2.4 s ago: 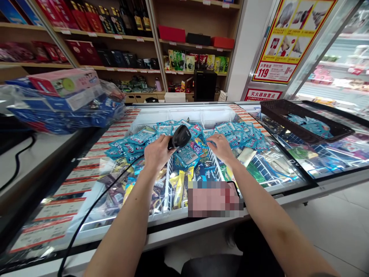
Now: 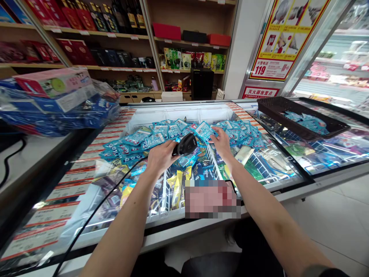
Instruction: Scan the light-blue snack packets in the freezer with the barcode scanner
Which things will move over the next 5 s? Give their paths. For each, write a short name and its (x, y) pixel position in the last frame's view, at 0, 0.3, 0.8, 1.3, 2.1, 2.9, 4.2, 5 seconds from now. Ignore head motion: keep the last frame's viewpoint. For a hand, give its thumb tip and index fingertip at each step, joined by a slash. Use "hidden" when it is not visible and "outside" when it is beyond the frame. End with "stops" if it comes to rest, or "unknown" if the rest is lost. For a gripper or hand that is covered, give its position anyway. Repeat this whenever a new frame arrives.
black corded barcode scanner: (186, 145) (186, 145) (189, 138) (187, 139) (188, 141) (176, 138) stops
left hand: (179, 154)/(178, 146) (179, 154)/(178, 146) (184, 146)/(180, 140) (182, 147)/(178, 141) (183, 148)/(179, 143) (174, 147)/(167, 141) stops
right hand: (212, 135)/(212, 128) (212, 135)/(211, 129) (212, 135)/(211, 128) (211, 133)/(210, 127) (210, 135)/(210, 129) (211, 138)/(210, 130) (196, 143)/(191, 140) (196, 149)/(197, 146)

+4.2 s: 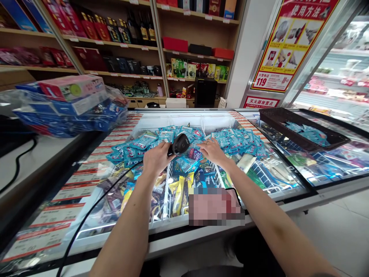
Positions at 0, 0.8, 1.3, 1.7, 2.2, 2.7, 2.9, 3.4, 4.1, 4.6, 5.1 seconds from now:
light-blue snack packet: (195, 153) (196, 153) (197, 150) (201, 148) (203, 144) (211, 135) (210, 135) (209, 135) (222, 132) (223, 135) hidden
right hand: (202, 149)/(197, 147) (201, 155)/(202, 153) (201, 154)/(200, 145) (204, 151)/(204, 138) (208, 144)/(209, 134) (216, 139)/(216, 137) (215, 139)/(216, 136) (214, 139)/(215, 137) (228, 135)/(232, 128) (230, 137)/(230, 132) (216, 144)/(215, 138)

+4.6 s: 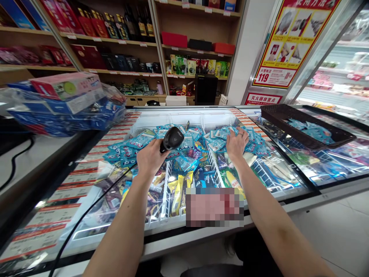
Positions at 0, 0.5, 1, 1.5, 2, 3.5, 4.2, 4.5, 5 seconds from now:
black corded barcode scanner: (172, 139) (170, 140) (171, 140) (172, 140) (174, 141) (182, 146) stops
light-blue snack packet: hidden hidden (190, 152) (194, 150) (198, 145) (208, 136) stops
left hand: (171, 148)/(164, 144) (169, 148)/(163, 144) (168, 149)/(163, 143) (169, 150)/(164, 144) (172, 150)/(165, 145) (177, 155)/(173, 147) stops
right hand: (229, 135)/(229, 131) (215, 142)/(214, 136) (199, 155)/(192, 150) (198, 156)/(200, 153) (200, 152)/(203, 138) (214, 139)/(214, 133) stops

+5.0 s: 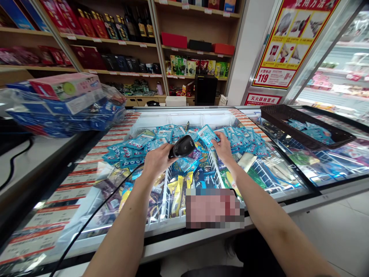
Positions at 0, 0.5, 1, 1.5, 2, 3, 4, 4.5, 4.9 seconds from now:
black corded barcode scanner: (183, 147) (183, 147) (182, 146) (179, 144) (178, 144) (168, 139) (174, 141) (183, 146) (186, 149)
light-blue snack packet: (208, 136) (206, 137) (204, 138) (217, 133) (221, 136) hidden hidden hidden hidden
light-blue snack packet: hidden hidden hidden hidden hidden (188, 140) (196, 145) (206, 138) (211, 139)
left hand: (177, 156)/(173, 149) (177, 156)/(174, 150) (176, 156)/(173, 148) (175, 153)/(170, 147) (175, 154)/(169, 146) (166, 148)/(160, 143) (172, 151)/(166, 144) (177, 154)/(174, 148) (181, 157)/(178, 150)
right hand: (213, 140)/(213, 133) (211, 141)/(213, 134) (210, 142)/(210, 135) (223, 135)/(223, 130) (216, 140)/(225, 134) (192, 152)/(190, 139) (197, 151)/(202, 139) (211, 141)/(211, 133) (219, 141)/(219, 135)

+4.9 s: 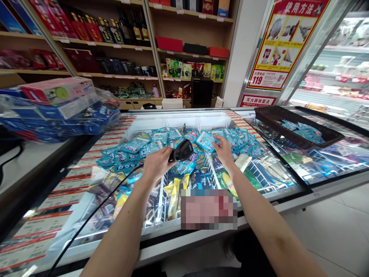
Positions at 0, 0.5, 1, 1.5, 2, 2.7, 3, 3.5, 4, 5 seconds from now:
black corded barcode scanner: (182, 152) (185, 152) (184, 151) (184, 152) (185, 154) (178, 158) (176, 159) (170, 160) (166, 159) (160, 156)
light-blue snack packet: hidden hidden hidden hidden hidden hidden hidden hidden (190, 135) (180, 137)
left hand: (176, 160)/(173, 153) (179, 160)/(177, 154) (178, 159)/(175, 152) (178, 160)/(176, 153) (176, 161)/(176, 154) (170, 167)/(170, 158) (168, 168)/(168, 159) (162, 171)/(162, 161) (157, 171)/(158, 161) (153, 167)/(152, 159)
right hand: (214, 144)/(214, 137) (213, 143)/(212, 138) (212, 143)/(212, 139) (213, 143)/(212, 139) (214, 142)/(210, 138) (212, 145)/(213, 140) (210, 147)/(210, 141) (205, 149)/(203, 143) (196, 149)/(194, 147) (185, 142)/(183, 142)

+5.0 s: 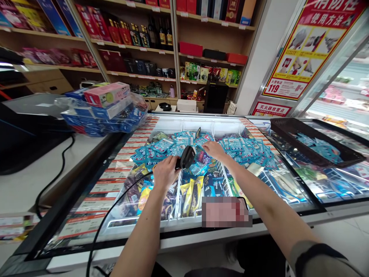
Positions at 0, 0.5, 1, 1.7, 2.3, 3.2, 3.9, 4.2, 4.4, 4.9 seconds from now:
black corded barcode scanner: (186, 158) (186, 158) (191, 159) (207, 157) (208, 157) (207, 162) (190, 159) (185, 158) (184, 158) (182, 156)
light-blue snack packet: (202, 142) (203, 145) (213, 146) (225, 149) (226, 149) (225, 149) (228, 152) (228, 152) hidden hidden
left hand: (180, 167)/(179, 160) (180, 168)/(179, 160) (183, 168)/(183, 161) (202, 165)/(199, 159) (201, 165)/(199, 159) (202, 170)/(201, 162) (185, 168)/(183, 160) (180, 167)/(178, 160) (178, 167)/(176, 160) (177, 166)/(175, 159)
right hand: (206, 147)/(203, 146) (203, 150)/(203, 139) (219, 143)/(222, 144) (234, 152)/(233, 152) (233, 152)/(233, 153) (234, 152)/(234, 150) (226, 156)/(230, 149) (223, 158)/(222, 153) (226, 157)/(225, 152) (209, 156)/(209, 155)

